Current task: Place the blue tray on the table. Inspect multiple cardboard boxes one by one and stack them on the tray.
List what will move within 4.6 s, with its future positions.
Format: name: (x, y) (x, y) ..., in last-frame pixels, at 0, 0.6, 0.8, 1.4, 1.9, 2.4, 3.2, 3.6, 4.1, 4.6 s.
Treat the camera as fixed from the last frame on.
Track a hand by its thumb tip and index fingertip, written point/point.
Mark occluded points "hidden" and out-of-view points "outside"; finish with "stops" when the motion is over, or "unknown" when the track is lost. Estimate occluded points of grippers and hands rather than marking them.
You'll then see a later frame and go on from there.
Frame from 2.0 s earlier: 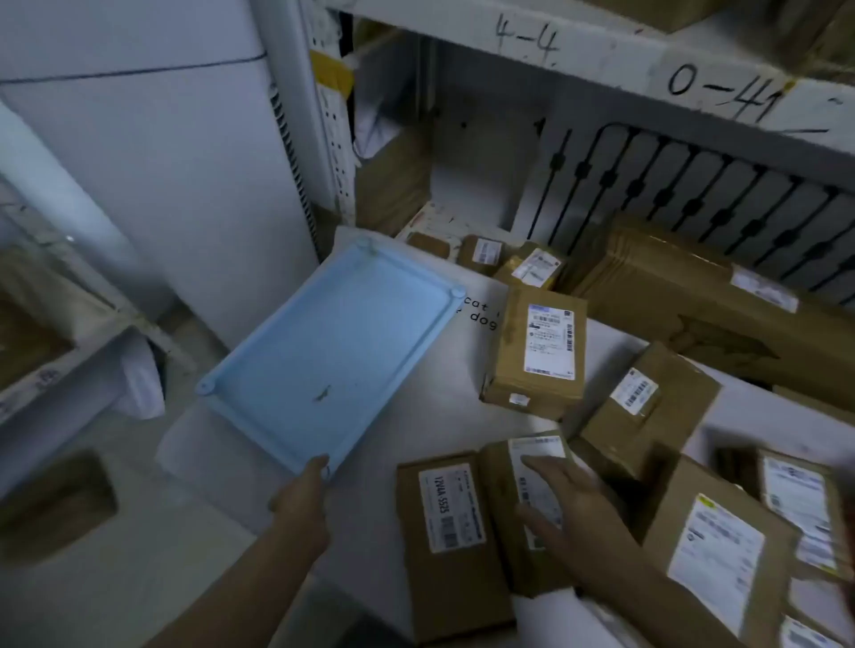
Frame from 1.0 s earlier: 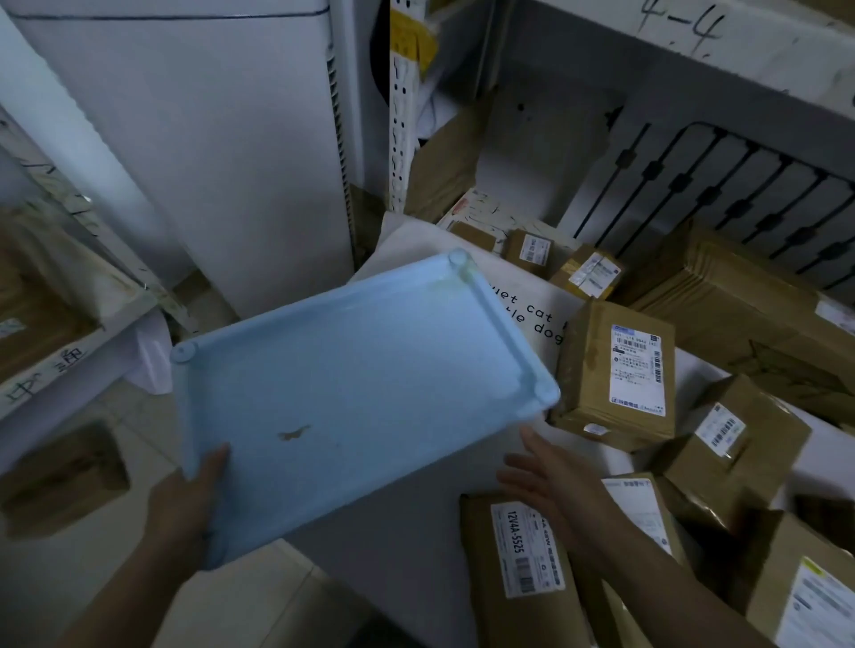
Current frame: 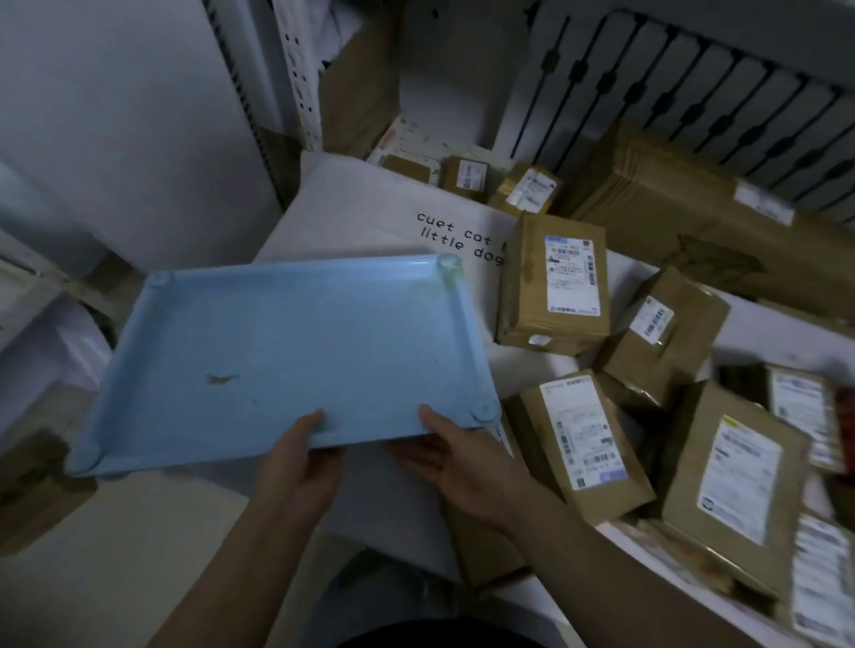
blue plastic tray: (294, 358) (229, 408) (220, 422) (315, 451) (355, 412) (387, 408) (388, 586) stops
slim cardboard box with barcode label: (481, 541) (486, 487) (464, 420) (394, 271) stops
printed cardboard box with large label: (578, 444) (578, 444) (578, 444) (578, 444) (602, 427) (616, 413) (648, 432) (712, 458) (747, 437) (693, 600)
left hand: (330, 411)/(322, 388) (239, 478)/(235, 445) (223, 496)/(219, 462) (297, 517)/(291, 486) (356, 483)/(351, 461) (389, 481)/(384, 473) (590, 435)/(572, 419) (621, 430)/(597, 397) (685, 405)/(708, 329) (621, 573)/(731, 551)
right hand: (413, 414)/(408, 405) (508, 525)/(513, 536) (487, 483)/(477, 488) (459, 316)/(449, 320) (561, 453)/(554, 440) (561, 460)/(563, 441) (608, 423)/(629, 415) (633, 422)/(647, 425) (716, 383)/(695, 378) (787, 550)/(765, 471)

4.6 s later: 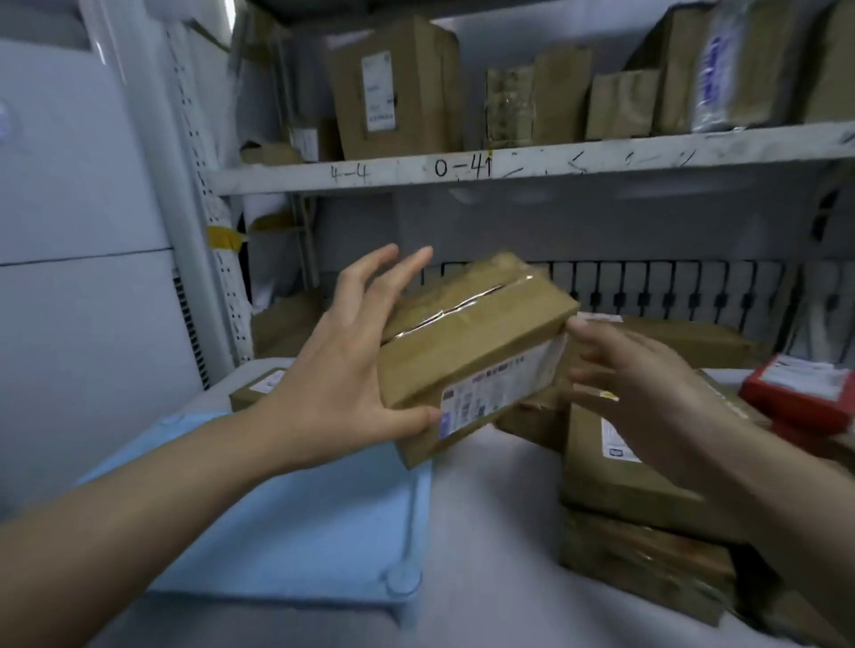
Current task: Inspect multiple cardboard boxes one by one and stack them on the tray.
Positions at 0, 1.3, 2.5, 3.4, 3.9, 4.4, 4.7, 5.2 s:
printed cardboard box with large label: (474, 354) (385, 418) (405, 440) (418, 432) (384, 420) (401, 417) (391, 433) (406, 419)
left hand: (447, 421)/(431, 251) (384, 496)/(386, 395) (406, 495)/(396, 338) (355, 472)/(375, 397) (367, 475)/(340, 327) (383, 498)/(345, 325) (366, 439)/(343, 320) (383, 447)/(382, 384)
right hand: (561, 317)/(566, 328) (453, 526)/(472, 371) (451, 525)/(484, 348) (473, 538)/(547, 371) (470, 545)/(503, 397) (453, 524)/(499, 377) (453, 518)/(481, 409) (455, 456)/(454, 437)

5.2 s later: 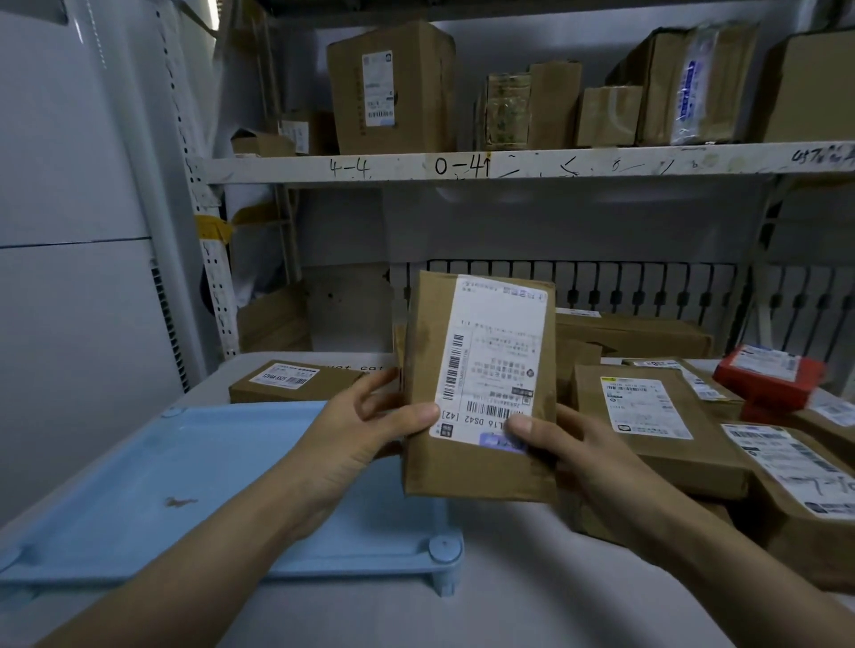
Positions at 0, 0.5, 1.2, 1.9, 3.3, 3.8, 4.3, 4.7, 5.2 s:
blue plastic tray: (234, 478) (234, 478) (234, 478) (234, 478) (359, 472) (376, 493) stops
printed cardboard box with large label: (481, 387) (455, 419) (421, 417) (297, 406) (243, 442) (242, 438) (234, 428) stops
cardboard box with K-9575 sticker: (409, 360) (409, 360) (409, 360) (409, 360) (409, 360) (409, 360) (409, 360) (435, 359) (448, 305)
left hand: (449, 417)/(426, 366) (373, 429)/(406, 365) (355, 461)/(349, 354) (183, 391)/(249, 417) (172, 426)/(189, 461) (166, 420)/(191, 464) (380, 347)/(365, 335) (405, 344)/(403, 368) (431, 297)/(417, 324)
right hand: (509, 425)/(494, 413) (543, 383)/(494, 416) (516, 372)/(456, 408) (313, 395)/(307, 393) (281, 576)/(312, 553) (255, 455)/(257, 426) (426, 368)/(430, 366) (461, 347)/(475, 357) (479, 347)/(483, 331)

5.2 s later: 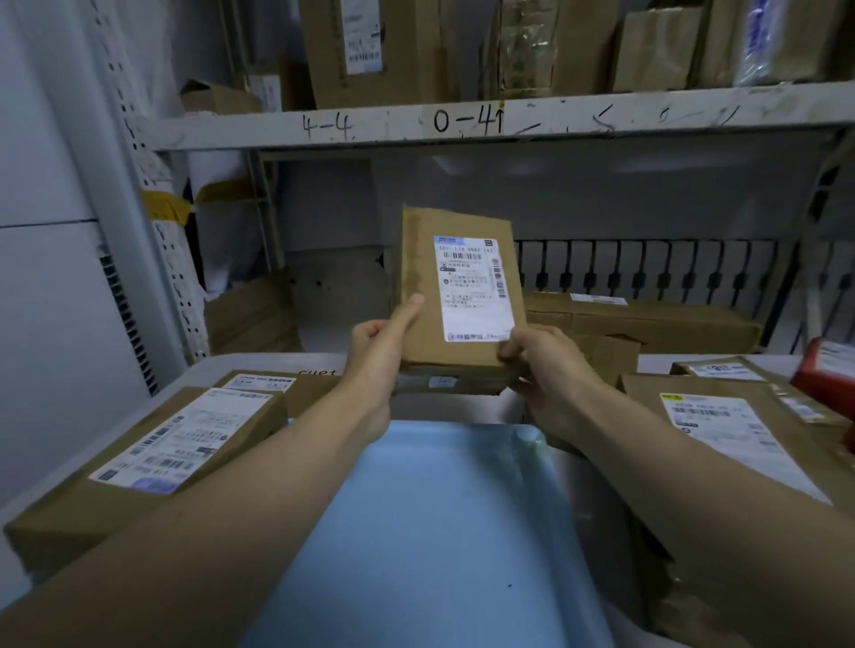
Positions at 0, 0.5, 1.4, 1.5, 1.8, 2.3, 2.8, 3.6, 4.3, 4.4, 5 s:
cardboard box with K-9575 sticker: (457, 301) (504, 370) (525, 418) (530, 425) (534, 438) (474, 456) (464, 433) (474, 477) (540, 519) (547, 524) (532, 482)
left hand: (435, 291)/(415, 324) (487, 470)/(373, 319) (464, 563)/(382, 359) (449, 562)/(376, 366) (442, 568)/(371, 368) (388, 560)/(402, 485) (347, 432)/(382, 429) (321, 377)/(397, 425) (449, 419)/(423, 350) (467, 438)/(438, 357) (453, 424)/(385, 385)
right hand: (499, 356)/(503, 332) (614, 327)/(546, 378) (664, 406)/(600, 396) (642, 427)/(604, 412) (637, 433)/(581, 417) (633, 466)/(567, 422) (579, 468)/(579, 442) (602, 413)/(568, 400) (659, 397)/(551, 451) (648, 415)/(556, 461) (623, 481)/(561, 469)

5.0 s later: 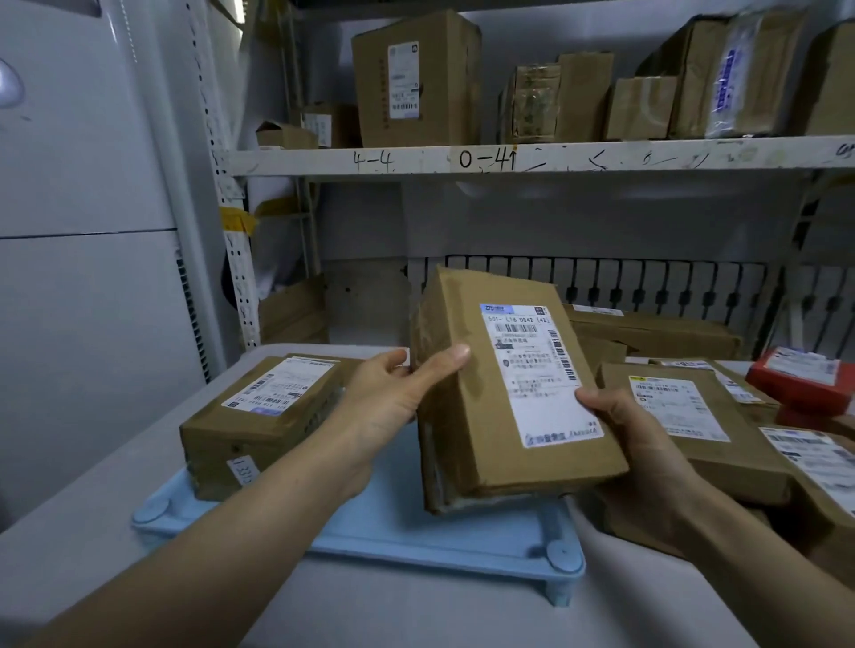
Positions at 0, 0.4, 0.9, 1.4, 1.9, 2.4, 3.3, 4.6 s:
cardboard box with K-9575 sticker: (514, 387) (519, 372) (502, 415) (499, 428) (490, 382) (457, 413) (375, 424) (371, 426)
left hand: (473, 348)/(426, 348) (474, 445)/(419, 301) (420, 428)/(450, 391) (429, 442)/(455, 426) (470, 375)/(412, 314) (417, 357)/(431, 385) (369, 393)/(352, 376) (349, 370)/(336, 353)
right hand: (571, 399)/(537, 399) (603, 412)/(572, 389) (583, 383)/(548, 376) (605, 421)/(540, 378) (602, 356)/(528, 369) (503, 377)/(482, 400) (424, 393)/(406, 410) (465, 398)/(473, 393)

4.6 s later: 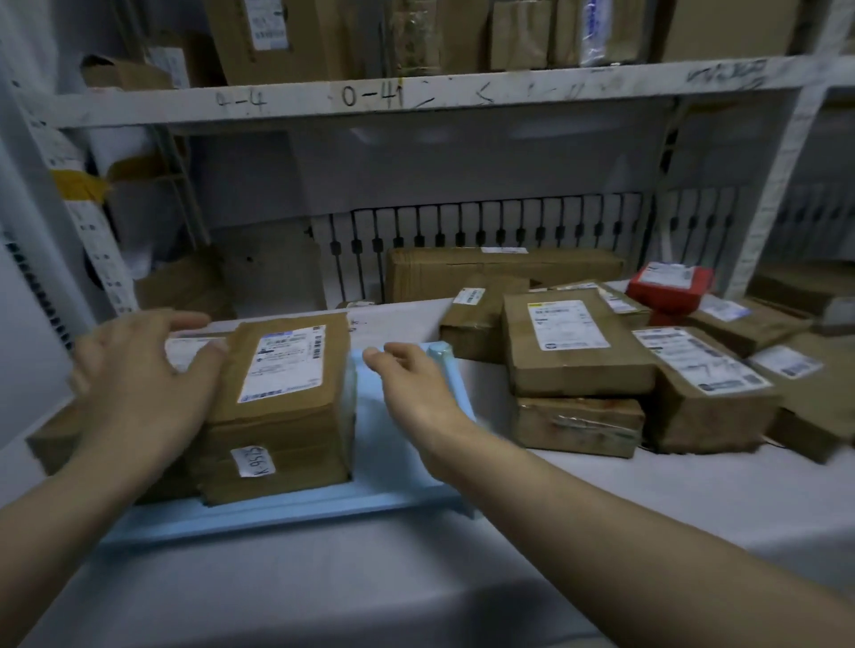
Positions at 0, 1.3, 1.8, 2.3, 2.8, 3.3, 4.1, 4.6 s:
flat cardboard box with yellow-marked label: (572, 341) (536, 316) (497, 337) (491, 321) (491, 309) (517, 305) (503, 315) (499, 310)
left hand: (233, 336)/(218, 321) (487, 369)/(492, 351) (440, 348)/(445, 320) (421, 373)/(427, 317) (430, 330)/(364, 243) (467, 333)/(506, 259) (461, 332)/(455, 292) (440, 332)/(448, 286)
right hand: (371, 346)/(383, 342) (589, 324)/(586, 318) (552, 340)/(535, 334) (554, 366)/(524, 328) (554, 343)/(550, 319) (531, 335)/(520, 298) (545, 346)/(565, 296) (541, 339)/(590, 239)

